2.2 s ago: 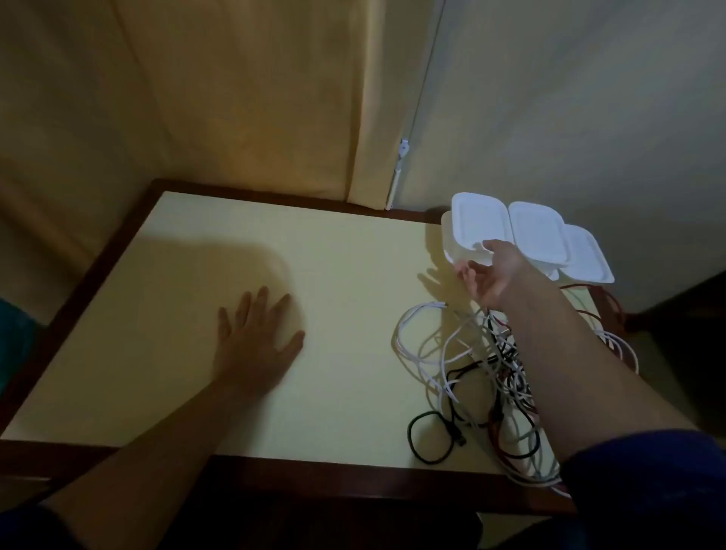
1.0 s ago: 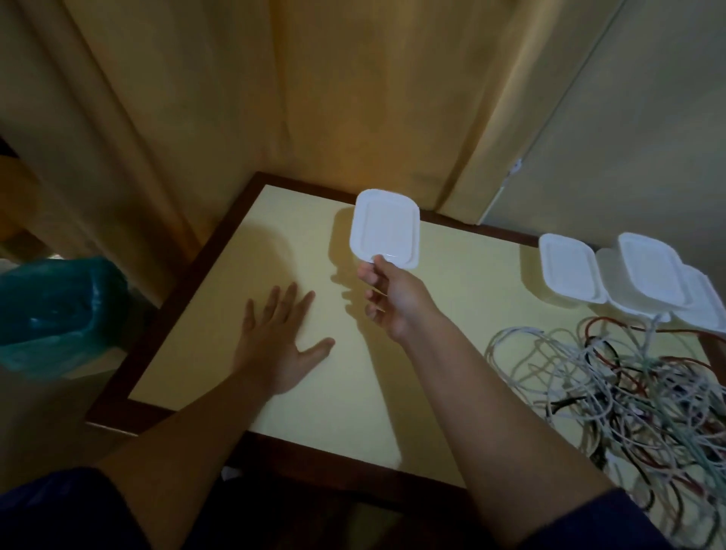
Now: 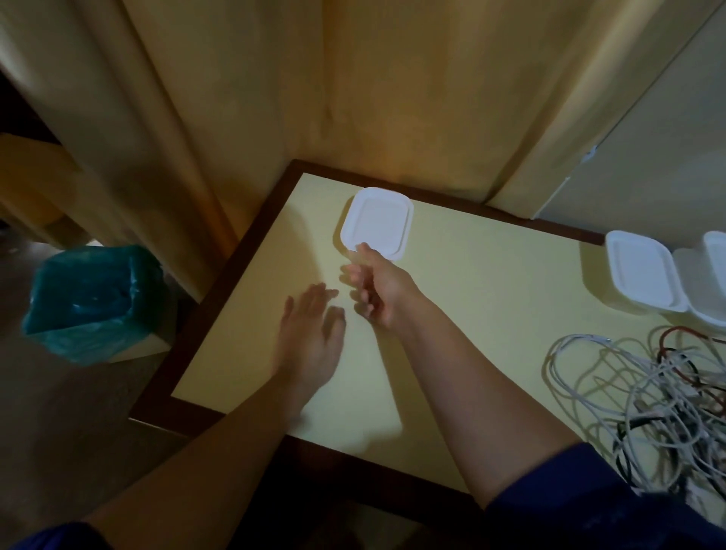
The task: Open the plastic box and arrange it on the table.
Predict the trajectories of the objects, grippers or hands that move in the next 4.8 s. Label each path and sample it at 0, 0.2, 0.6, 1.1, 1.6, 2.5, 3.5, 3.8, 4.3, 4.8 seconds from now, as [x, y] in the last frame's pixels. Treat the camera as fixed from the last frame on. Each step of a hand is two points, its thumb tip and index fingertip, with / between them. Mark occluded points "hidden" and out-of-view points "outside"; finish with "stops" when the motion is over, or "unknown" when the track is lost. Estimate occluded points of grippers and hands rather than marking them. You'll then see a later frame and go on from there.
white plastic lid: [377, 222] [380, 223] [381, 222] [419, 223] [390, 165] [365, 198] [322, 190] stops
clear plastic box: [374, 244] [394, 248] [394, 248] [394, 248] [394, 248] [348, 254] [298, 238] [307, 235] [278, 232] [278, 232]
white plastic lid: [645, 270] [645, 270] [645, 270] [645, 270] [645, 270] [645, 270] [645, 270] [645, 270] [645, 270] [664, 265]
left hand: [338, 308]/[335, 290] [347, 266]/[335, 239] [406, 259]/[395, 222] [422, 234]/[423, 208] [398, 164]/[384, 163] [383, 292]/[308, 238] [308, 274]/[275, 210] [366, 263]/[315, 186] [641, 304]/[620, 230] [706, 331]/[665, 264]
right hand: [358, 250]/[343, 274] [391, 272]/[392, 285] [388, 288]/[429, 241] [383, 288]/[408, 261] [369, 301]/[384, 260] [405, 225]/[414, 219] [332, 190]/[353, 189] [438, 202]/[443, 196] outside outside

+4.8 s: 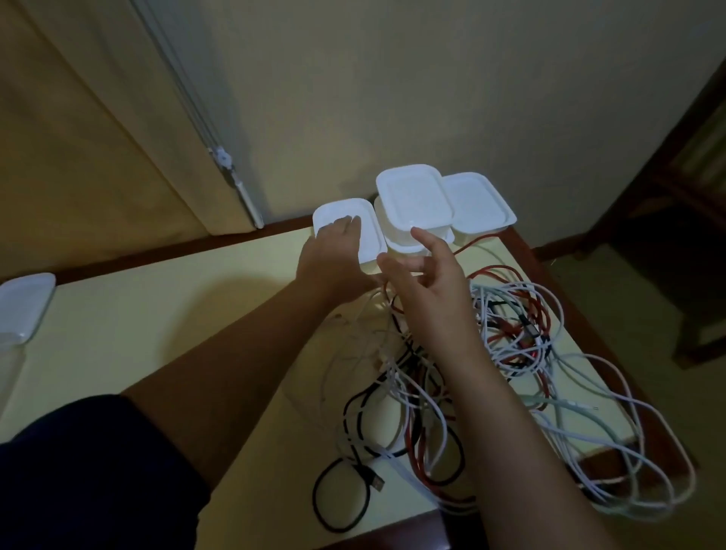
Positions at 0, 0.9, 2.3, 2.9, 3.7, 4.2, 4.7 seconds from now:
white plastic lid: [348, 223] [316, 246] [87, 366] [105, 289] [80, 294] stops
clear plastic box: [355, 252] [335, 269] [181, 396] [211, 376] [215, 377] [121, 392] [69, 366]
left hand: [389, 268]/[351, 221] [300, 301]/[303, 263] [49, 396]/[55, 418] [123, 308]/[108, 310] [115, 314]/[89, 298] [50, 507]/[38, 445] [51, 501]/outside
right hand: [388, 253]/[416, 224] [353, 246]/[310, 259] [152, 384]/[178, 356] [180, 360]/[198, 345] [185, 362]/[204, 368] [100, 371]/[103, 394] [49, 354]/[90, 380]

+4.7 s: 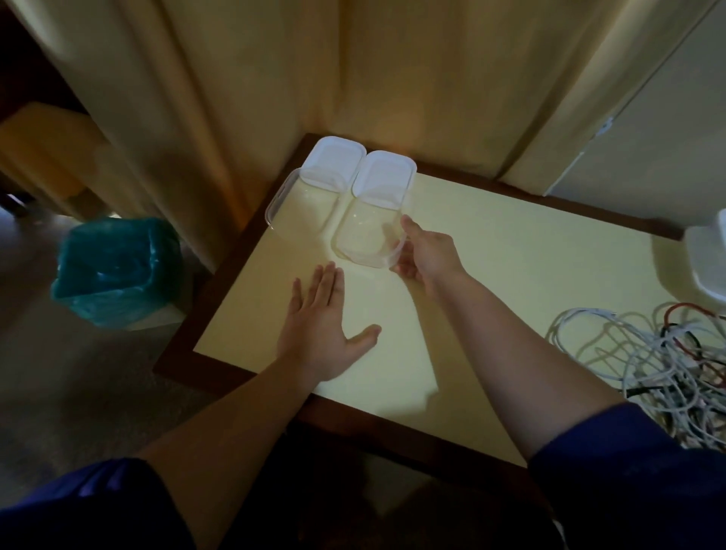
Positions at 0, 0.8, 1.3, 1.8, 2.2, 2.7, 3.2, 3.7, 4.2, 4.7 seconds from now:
white plastic lid: outside outside outside outside outside outside [633, 276] [513, 190] [455, 201] [439, 188]
clear plastic box: [708, 259] [708, 259] [708, 259] [708, 259] [716, 263] outside [633, 293] [577, 293] [555, 297] [544, 304]
left hand: [377, 323]/[336, 265] [379, 324]/[338, 266] [464, 320]/[433, 289] outside outside outside [677, 310]/[682, 289] [515, 201]/[517, 210] [477, 237]/[465, 215] [462, 223]/[445, 210]
right hand: [401, 218]/[398, 250] [410, 247]/[414, 246] [640, 314]/[627, 302] outside outside outside [711, 280]/[659, 259] [634, 282]/[614, 274] [617, 290]/[562, 270] [602, 299]/[547, 277]

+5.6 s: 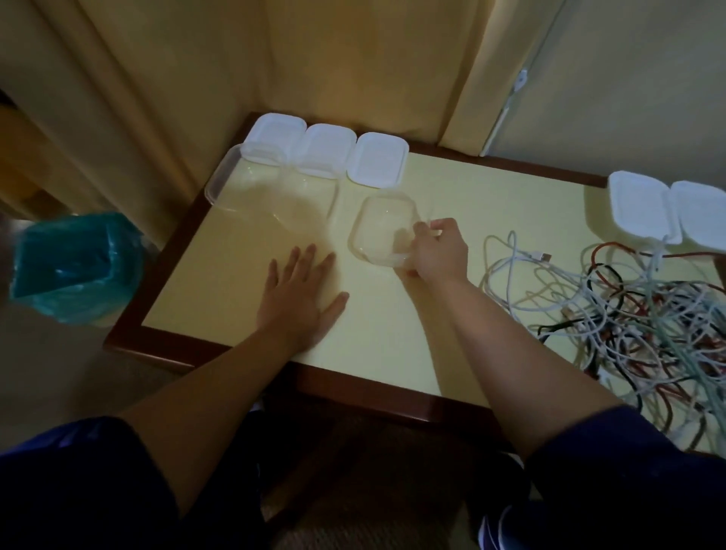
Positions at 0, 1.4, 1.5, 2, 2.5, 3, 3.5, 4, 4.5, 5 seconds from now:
clear plastic box: [388, 228] [357, 208] stops
white plastic lid: [643, 205] [643, 205] [643, 205] [666, 199] [664, 171] [656, 196] [503, 136] [442, 176] [432, 168] [431, 172]
clear plastic box: [631, 229] [631, 229] [631, 229] [634, 221] [638, 199] [633, 220] [569, 196] [569, 198] [564, 201] [556, 202]
left hand: [343, 292]/[328, 251] [465, 241]/[457, 225] [548, 211]/[538, 199] [707, 240]/[690, 208] [689, 188]/[669, 180] [679, 232]/[691, 230] [497, 128]/[482, 180] [468, 213]/[460, 186] [462, 202]/[446, 180] [452, 267]/[457, 239]
right hand: [422, 223]/[427, 226] [597, 217]/[595, 200] [664, 210]/[659, 193] outside outside [718, 200]/[661, 198] [633, 175]/[593, 174] [629, 181]/[581, 178] [619, 183]/[572, 180] [632, 194]/[548, 195]

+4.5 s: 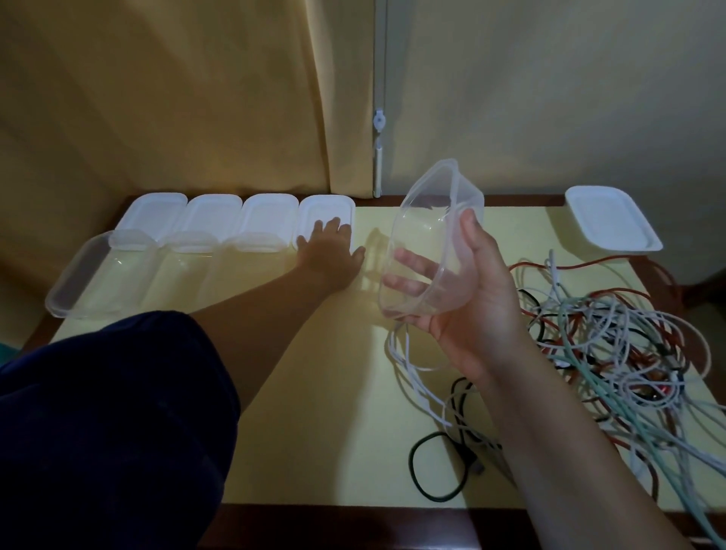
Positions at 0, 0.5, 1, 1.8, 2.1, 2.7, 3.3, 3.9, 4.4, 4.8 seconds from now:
clear plastic box: [432, 239] [416, 247] [333, 289] [316, 287] [315, 282] stops
white plastic lid: [613, 218] [613, 218] [613, 218] [613, 218] [613, 218] [613, 218] [619, 214] [602, 175] [512, 218] [514, 187]
clear plastic box: [601, 239] [601, 239] [601, 239] [601, 239] [601, 239] [601, 239] [607, 241] [618, 201] [541, 239] [541, 205]
left hand: [360, 249]/[343, 229] [333, 336]/[335, 301] [235, 411]/[221, 347] [238, 411]/[219, 348] [243, 407]/[223, 347] [560, 229]/[544, 233] [663, 257]/[624, 222] [636, 193]/[608, 213] [531, 287]/[534, 246] [502, 247]/[530, 253]
right hand: [458, 219]/[421, 221] [450, 238]/[401, 240] [350, 276]/[366, 268] [320, 287]/[349, 275] [343, 268]/[368, 233] [715, 274]/[712, 251] outside outside [553, 230]/[527, 204] [540, 199]/[546, 169]

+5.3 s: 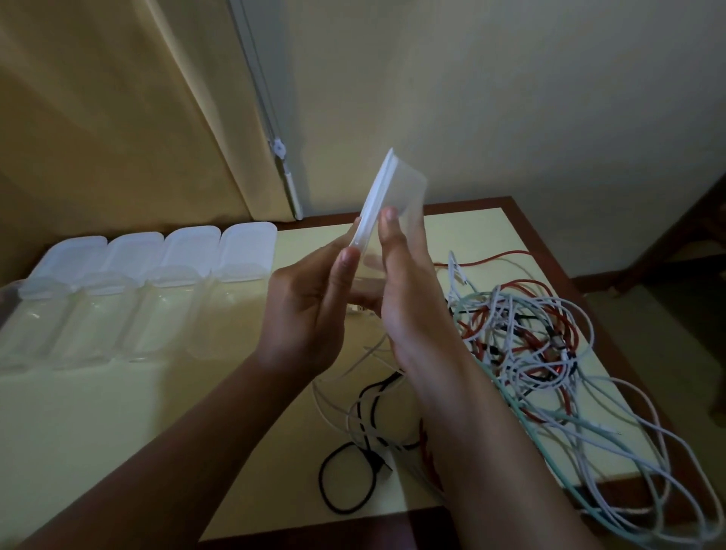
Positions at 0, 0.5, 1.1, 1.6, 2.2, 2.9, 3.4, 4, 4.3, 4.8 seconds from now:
white plastic lid: [373, 203] [346, 222] [306, 237] [299, 248] stops
clear plastic box: [397, 218] [429, 224] [429, 222] [360, 227] [283, 253] [299, 243] [321, 296] [325, 257] [318, 261] [326, 301]
left hand: [351, 255]/[370, 272] [344, 224]/[337, 227] [323, 250]/[312, 263] [195, 398]/[202, 362] [178, 465]/[157, 395] [179, 462]/[157, 395] [175, 455]/[160, 395] stops
right hand: [387, 213]/[406, 189] [444, 207]/[432, 199] [453, 205]/[432, 206] [402, 211]/[351, 227] [302, 275]/[310, 249] [317, 263]/[328, 250] [347, 298]/[354, 288] [345, 274]/[360, 275] [332, 279]/[350, 267] [348, 311]/[360, 298]

